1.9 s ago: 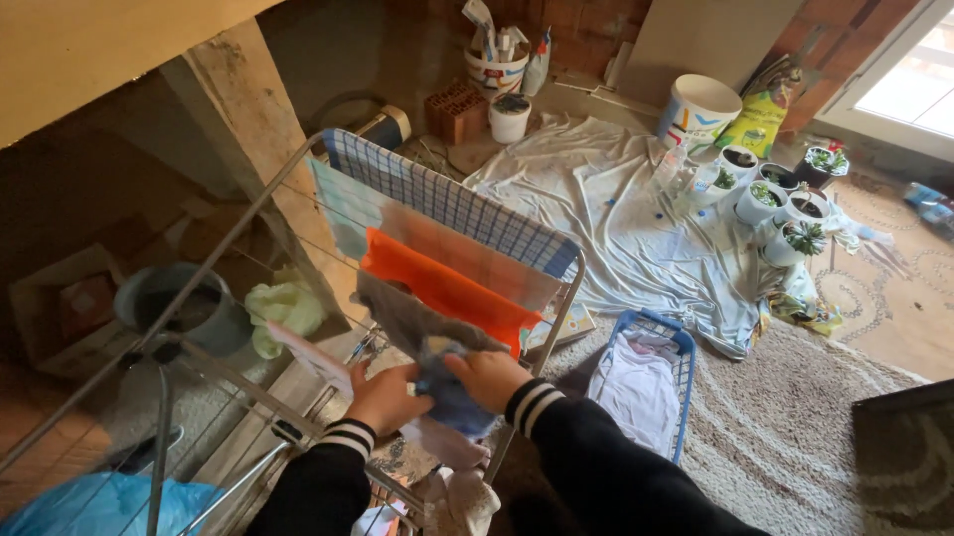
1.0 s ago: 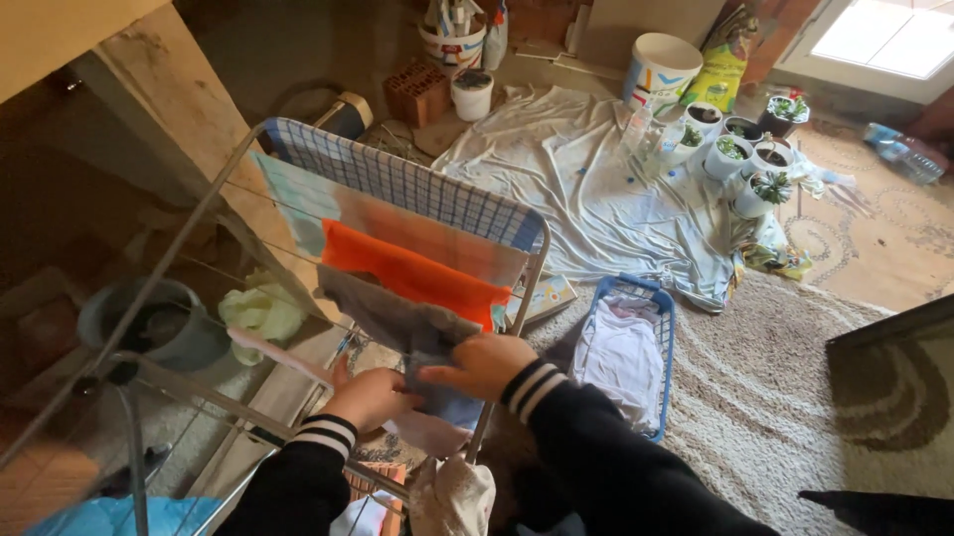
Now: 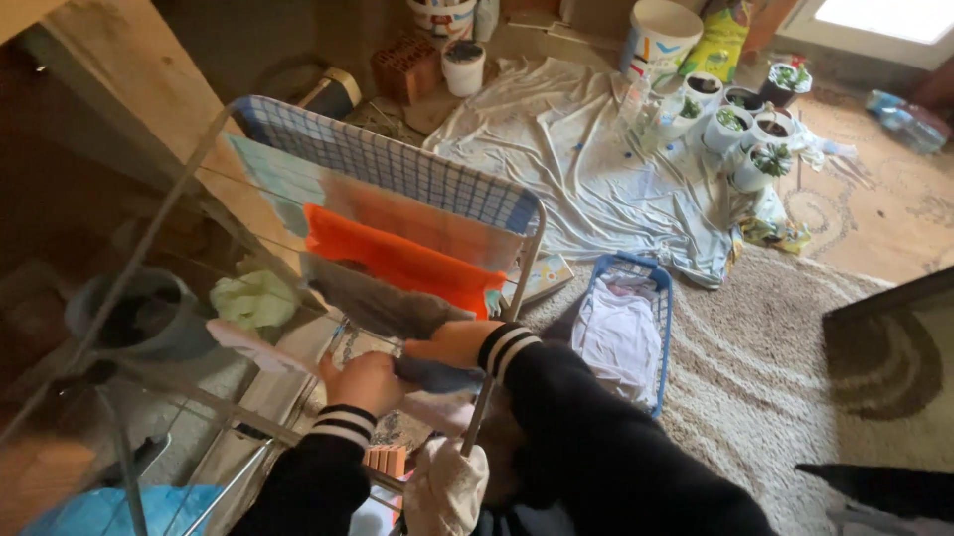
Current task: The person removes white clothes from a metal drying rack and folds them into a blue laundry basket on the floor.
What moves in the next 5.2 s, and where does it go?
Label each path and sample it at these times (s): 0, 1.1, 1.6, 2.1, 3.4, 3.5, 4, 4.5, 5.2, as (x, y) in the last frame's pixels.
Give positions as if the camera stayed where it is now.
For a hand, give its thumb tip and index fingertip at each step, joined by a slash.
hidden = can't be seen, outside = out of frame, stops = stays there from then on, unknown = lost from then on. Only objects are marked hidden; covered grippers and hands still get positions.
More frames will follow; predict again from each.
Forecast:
small blue-grey cloth: (440, 375) hidden hidden hidden hidden (520, 413) (520, 413) hidden hidden
white camisole with thin straps: (617, 337) (617, 337) (608, 351) (643, 294) (611, 284) (604, 264) outside hidden hidden
left hand: (392, 377)/(388, 380) (630, 389)/(630, 394) (611, 388)/(612, 394) (604, 360)/(598, 340) (555, 346)/(527, 358) (508, 344)/(489, 379) unknown
right hand: (409, 347)/(426, 341) (649, 433)/(643, 438) (615, 417)/(613, 419) (630, 348)/(633, 341) (696, 198)/(699, 185) (699, 161)/(703, 158) (300, 308)/(249, 235) unknown

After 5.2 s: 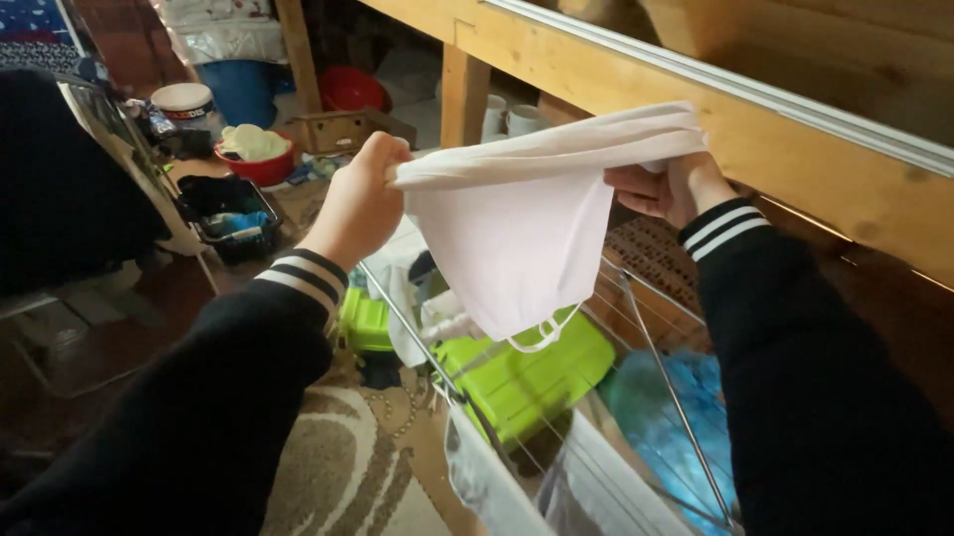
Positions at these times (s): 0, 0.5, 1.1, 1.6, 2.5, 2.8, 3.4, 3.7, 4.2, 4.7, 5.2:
white camisole with thin straps: (519, 223) (456, 171) (424, 242) (427, 274) (447, 266) (459, 273) (473, 262) (473, 262) hidden hidden hidden
left hand: (399, 181)/(412, 156) (367, 158)/(393, 146) (350, 223)/(364, 225) (398, 282)/(397, 288) (376, 299)/(371, 307) (369, 303)/(368, 310) (541, 266)/(540, 261) (676, 367)/(685, 365) outside outside outside
right hand: (682, 126)/(652, 141) (561, 108)/(531, 129) (504, 222)/(509, 230) (457, 249)/(452, 245) (496, 227)/(498, 233) (527, 222)/(533, 233) (640, 288)/(647, 285) (835, 509)/(849, 506) outside outside outside

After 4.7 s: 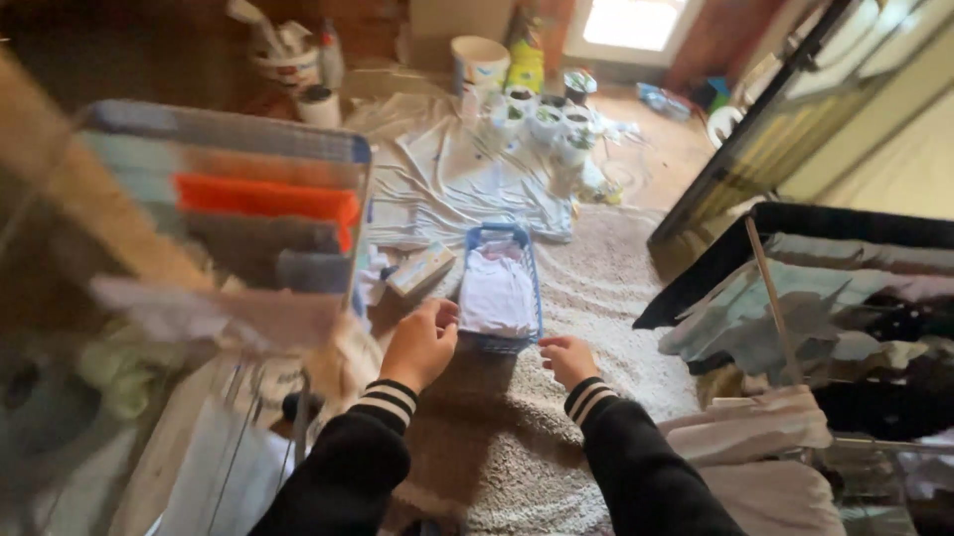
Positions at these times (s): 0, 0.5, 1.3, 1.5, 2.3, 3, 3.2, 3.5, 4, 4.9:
white towel with blue flower embroidery: (496, 293) (496, 293) (496, 293) (498, 287) (538, 176) outside (618, 8) (642, 14) (632, 54) (666, 27)
left hand: (452, 331)/(455, 314) (489, 289)/(487, 281) (491, 297)/(490, 296) (490, 300)/(488, 300) (518, 209)/(519, 204) outside outside outside outside outside
right hand: (542, 355)/(541, 344) (535, 337)/(529, 335) (516, 337)/(513, 337) (504, 326)/(521, 321) (512, 190)/(510, 200) outside outside outside outside outside

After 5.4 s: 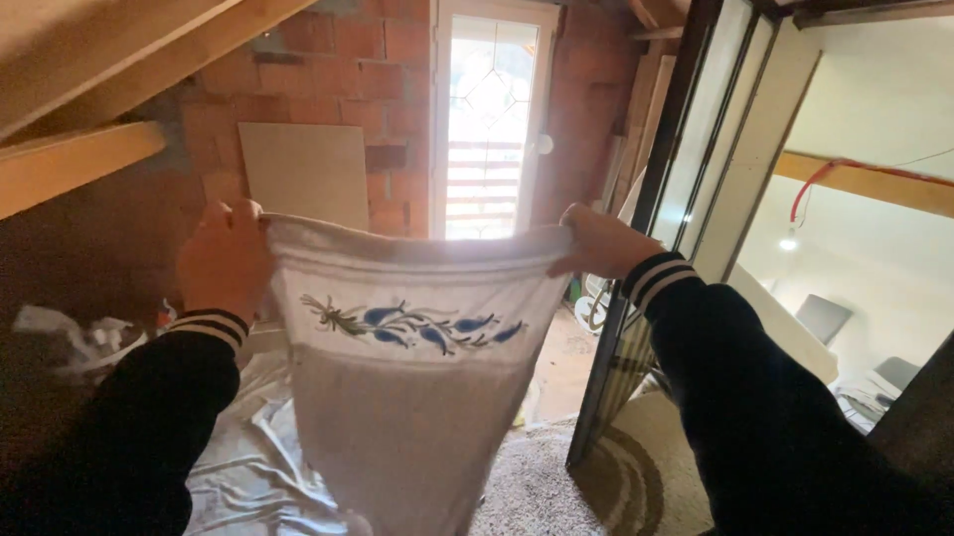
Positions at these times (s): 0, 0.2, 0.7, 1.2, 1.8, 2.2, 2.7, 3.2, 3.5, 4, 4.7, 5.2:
white towel with blue flower embroidery: (405, 365) (422, 372) (410, 408) (225, 424) outside hidden hidden hidden hidden hidden hidden hidden
left hand: (262, 231)/(242, 214) (271, 277)/(235, 258) (277, 276)/(270, 283) (269, 444)/(129, 369) outside unknown
right hand: (547, 274)/(565, 229) (544, 255)/(553, 251) (500, 246)/(502, 247) (253, 322)/(221, 332) unknown

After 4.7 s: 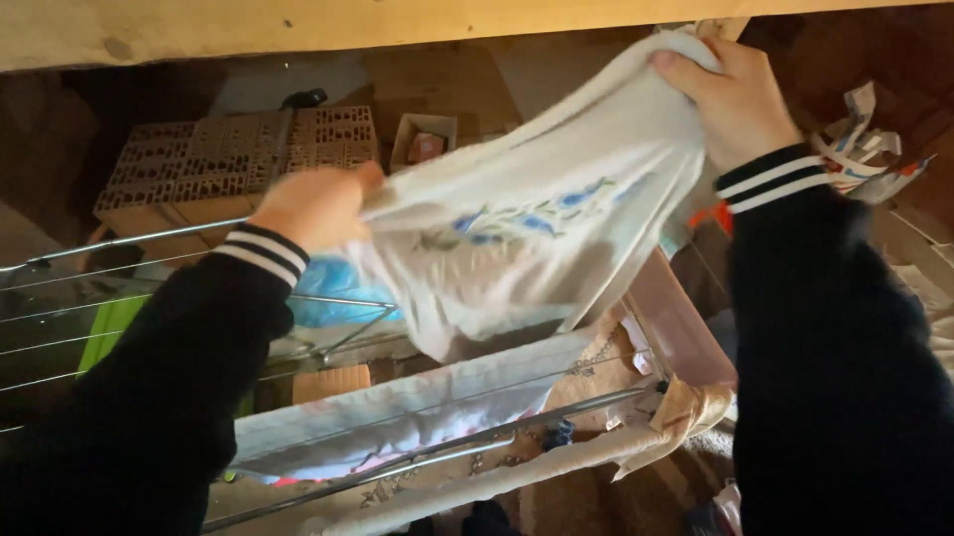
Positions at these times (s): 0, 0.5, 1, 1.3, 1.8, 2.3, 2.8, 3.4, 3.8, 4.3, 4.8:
white towel with blue flower embroidery: (522, 231) (492, 216) (480, 328) (474, 333) (492, 348) (502, 325) (487, 335) (477, 342) (482, 342) (494, 331) (494, 331)
left hand: (377, 231)/(353, 216) (319, 148)/(321, 140) (454, 347)/(433, 354) (407, 342)/(399, 349) (400, 364)/(386, 376) (381, 350)/(374, 377) (353, 353)/(346, 356) (347, 356)/(335, 355) (357, 366)/(348, 363) (366, 336)/(369, 328) (703, 455)/(717, 459)
right hand: (657, 66)/(661, 55) (651, 89)/(657, 87) (533, 321)/(548, 323) (540, 304)/(550, 307) (588, 311)/(607, 315) (613, 279)/(611, 287) (597, 278)/(607, 281) (616, 271)/(624, 289) (612, 278)/(623, 289) (642, 269)/(641, 297) outside/(792, 535)

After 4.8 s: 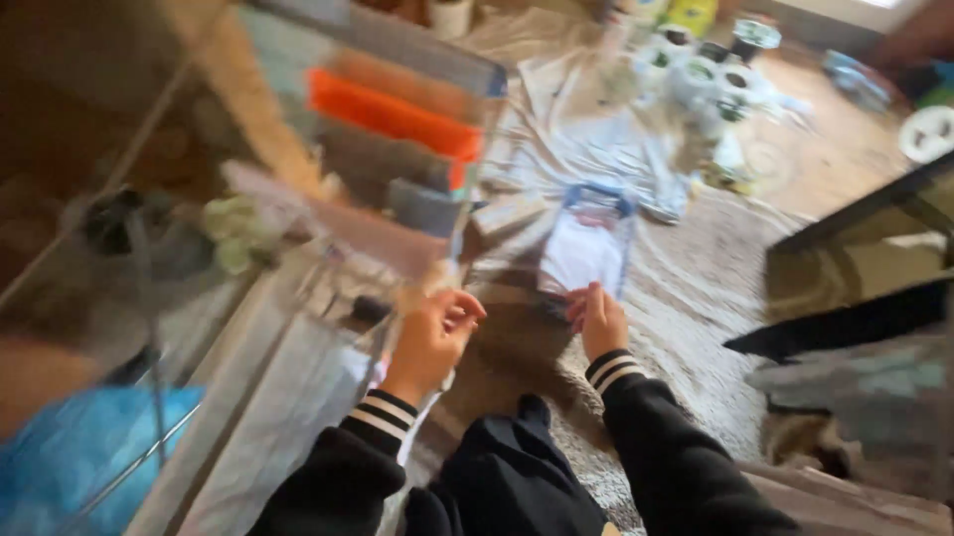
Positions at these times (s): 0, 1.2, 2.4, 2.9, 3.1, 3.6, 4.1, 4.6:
plain white cloth: (581, 259) (586, 252) (590, 247) (650, 165) (658, 165) (634, 212) (499, 224) (349, 530)
left hand: (468, 324)/(477, 318) (562, 277)/(568, 279) (582, 243)/(576, 241) (666, 140)/(659, 151) (709, 125)/(683, 114) (605, 100)/(593, 96) (392, 242)/(366, 241) unknown
right hand: (594, 284)/(570, 297) (598, 313)/(593, 317) (601, 260)/(587, 237) (654, 178)/(700, 133) (696, 143)/(695, 111) (655, 159)/(656, 157) (589, 91)/(587, 94) outside/(35, 532)

